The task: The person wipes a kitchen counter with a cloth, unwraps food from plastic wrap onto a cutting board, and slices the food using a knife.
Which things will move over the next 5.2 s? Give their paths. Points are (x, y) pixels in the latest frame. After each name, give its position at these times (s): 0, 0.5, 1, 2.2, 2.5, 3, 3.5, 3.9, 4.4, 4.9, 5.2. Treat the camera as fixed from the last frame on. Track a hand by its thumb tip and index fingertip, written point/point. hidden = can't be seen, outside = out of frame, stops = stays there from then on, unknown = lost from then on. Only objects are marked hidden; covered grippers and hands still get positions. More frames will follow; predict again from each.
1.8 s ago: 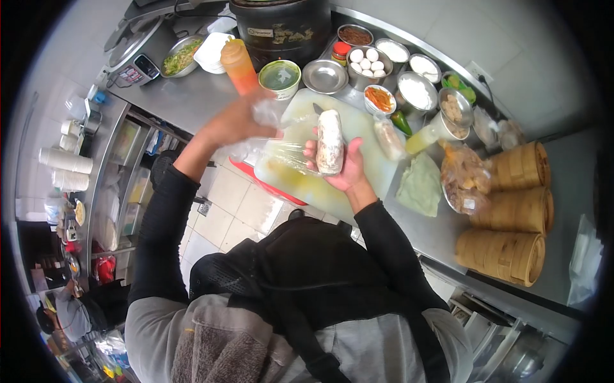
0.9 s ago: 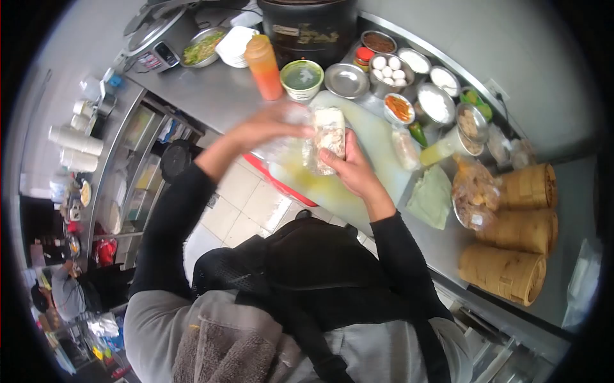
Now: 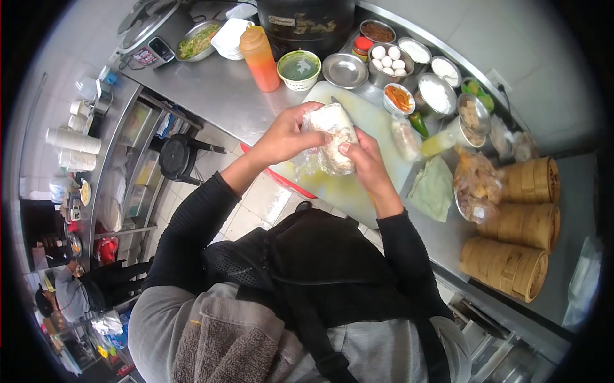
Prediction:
rolled meat log: (335, 139) (338, 127) (348, 143) (342, 145) (331, 138) (329, 132) (328, 146) (325, 152) (330, 142) stops
clear plastic wrap: (311, 153) (312, 128) (306, 137) (310, 150) (318, 154) (294, 141) (300, 140) (298, 146) (306, 150) (307, 145) (300, 144)
left hand: (328, 138)/(333, 119) (333, 132)/(330, 115) (312, 98)/(318, 99) (312, 125)/(318, 123) (317, 135)/(311, 126) (301, 112)/(308, 111) (320, 123)/(322, 118) (306, 119)/(309, 119) (308, 121)/(313, 125) (312, 135)/(313, 131) (310, 124)/(314, 124)
right hand: (341, 145)/(333, 135) (330, 142)/(342, 116) (356, 145)/(335, 126) (338, 138)/(324, 129) (338, 132)/(321, 122) (333, 135)/(320, 119) (320, 146)/(325, 126) (325, 155)/(323, 137) (313, 148)/(328, 131) (321, 156)/(325, 134) (330, 158)/(332, 136)

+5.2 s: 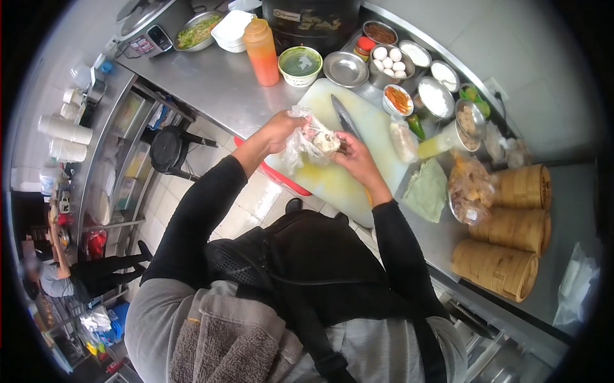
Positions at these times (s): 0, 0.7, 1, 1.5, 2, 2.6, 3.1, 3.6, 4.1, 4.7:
rolled meat log: (326, 144) (331, 135) (323, 153) (322, 152) (336, 149) stops
clear plastic wrap: (300, 140) (306, 150) (298, 150) (284, 130) (330, 118) (416, 254) (393, 253) (388, 267) (379, 176) (345, 70)
left hand: (311, 120)/(315, 120) (319, 118)/(320, 121) (307, 120)/(312, 124) (290, 129)/(290, 120) (314, 91)/(322, 88) (352, 169)/(370, 136) (272, 163)/(273, 150) (208, 223)/(207, 217) (283, 153)/(286, 147) (252, 120)/(260, 119)
right hand: (330, 156)/(332, 134) (323, 144)/(332, 132) (331, 159)/(335, 151) (326, 163)/(335, 146) (345, 135)/(351, 123) (431, 252)/(427, 249) (407, 258)/(406, 254) (400, 269)/(400, 262) (398, 189)/(399, 181) (357, 71)/(361, 61)

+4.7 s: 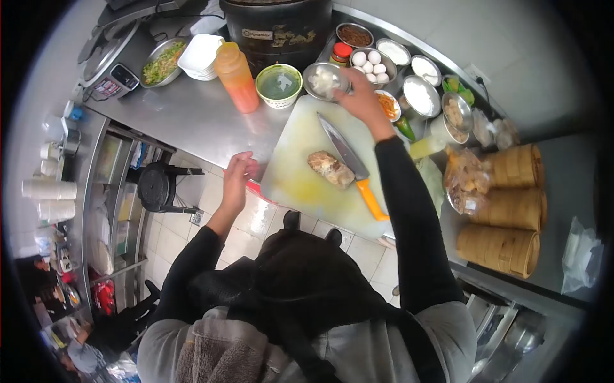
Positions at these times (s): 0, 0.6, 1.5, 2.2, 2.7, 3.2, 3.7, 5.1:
rolled meat log: (395, 146) (395, 145) (345, 154) (351, 145) (334, 153) (329, 141) (333, 152) (328, 151)
clear plastic wrap: (395, 146) (395, 145) (343, 150) (357, 139) (336, 155) (342, 149) (344, 163) (342, 165)
left hand: (244, 159)/(250, 155) (330, 145)/(333, 139) (339, 126)/(339, 129) (366, 153)/(357, 139) (344, 155)/(337, 133) (325, 133)/(337, 128) (334, 138)/(344, 138) (328, 151)/(338, 145)
right hand: (343, 88)/(346, 76) (386, 156)/(397, 147) (334, 166)/(356, 134) (381, 134)/(373, 132) (351, 141)/(349, 145) (357, 144)/(356, 144) (352, 147)/(348, 150) (347, 149)/(343, 146)

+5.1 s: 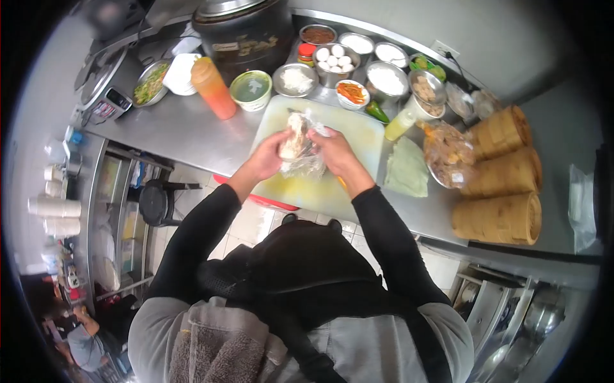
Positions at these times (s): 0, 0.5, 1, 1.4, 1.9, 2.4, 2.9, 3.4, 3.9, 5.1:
rolled meat log: (293, 137) (287, 142) (289, 144) (286, 143) (283, 138) (280, 138) (285, 138) (281, 135) (293, 133) (294, 145)
clear plastic wrap: (309, 148) (311, 153) (313, 150) (309, 152) (306, 148) (310, 138) (312, 139) (308, 130) (311, 141) (311, 149)
left hand: (289, 134)/(301, 130) (283, 134)/(297, 132) (290, 141)/(296, 133) (295, 144)/(297, 131) (275, 138)/(288, 127) (272, 141)/(291, 128) (291, 137)/(295, 131) (271, 137)/(289, 128) (286, 132)/(297, 126) (296, 144)/(300, 138)
right hand: (310, 132)/(308, 131) (307, 131)/(303, 133) (323, 127)/(318, 129) (307, 128)/(304, 127) (297, 141)/(302, 138) (328, 120)/(322, 123) (311, 125)/(309, 123) (303, 130)/(305, 128) (317, 120)/(307, 122) (312, 121)/(301, 124)

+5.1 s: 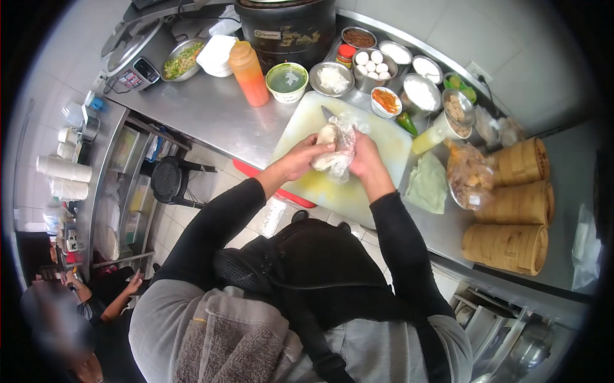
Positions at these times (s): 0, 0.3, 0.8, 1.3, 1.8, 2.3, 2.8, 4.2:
rolled meat log: (341, 164) (341, 164) (341, 164) (341, 164) (341, 164) (341, 164) (341, 164) (433, 186)
rolled meat log: (326, 144) (319, 141) (315, 132) (312, 141) (296, 138) (291, 147) (272, 159) (309, 124)
clear plastic wrap: (342, 150) (344, 142) (342, 152) (339, 150) (362, 152) (368, 90) (327, 78) (355, 89)
knife with orange handle: (329, 116) (329, 116) (329, 116) (329, 116) (329, 116) (329, 116) (329, 116) (401, 187)
left hand: (330, 143)/(333, 138) (321, 136)/(328, 131) (301, 122)/(312, 117) (312, 128)/(318, 126) (293, 131)/(304, 127) (293, 145)/(293, 129) (274, 158)/(271, 139) (374, 181)/(380, 175)
right hand: (348, 123)/(336, 124) (338, 133)/(337, 130) (352, 132)/(343, 132) (335, 154)/(336, 143) (379, 134)/(372, 128) (380, 82)/(372, 73) (320, 80)/(324, 78) (412, 221)/(414, 215)

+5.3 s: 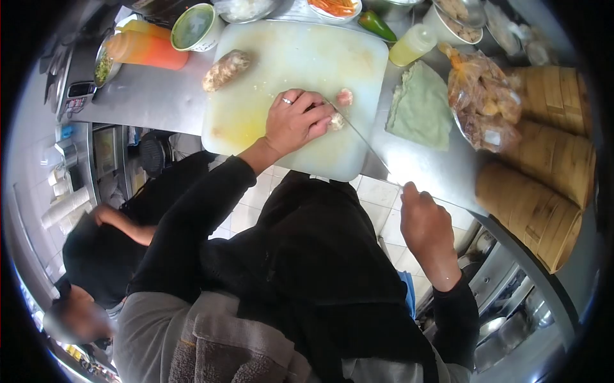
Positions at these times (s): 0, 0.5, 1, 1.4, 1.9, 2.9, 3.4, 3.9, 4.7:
knife with orange handle: (376, 156) (371, 153) (352, 124) (335, 112) (356, 146) (352, 147) (328, 102) (331, 117) (343, 142)
left hand: (324, 120)/(331, 112) (320, 121)/(326, 115) (317, 119)/(322, 114) (318, 119)/(322, 113) (316, 118)/(318, 113) (313, 117)/(315, 111) (309, 114)/(312, 108) (309, 114)/(311, 107) (307, 114)/(306, 107)
right hand: (408, 203)/(408, 193) (404, 195)/(403, 183) (387, 172)/(386, 161) (362, 154)/(364, 147) (383, 186)/(389, 178) (384, 190)/(388, 181) (355, 143)/(363, 136) (358, 158)/(365, 153) (374, 180)/(383, 173)

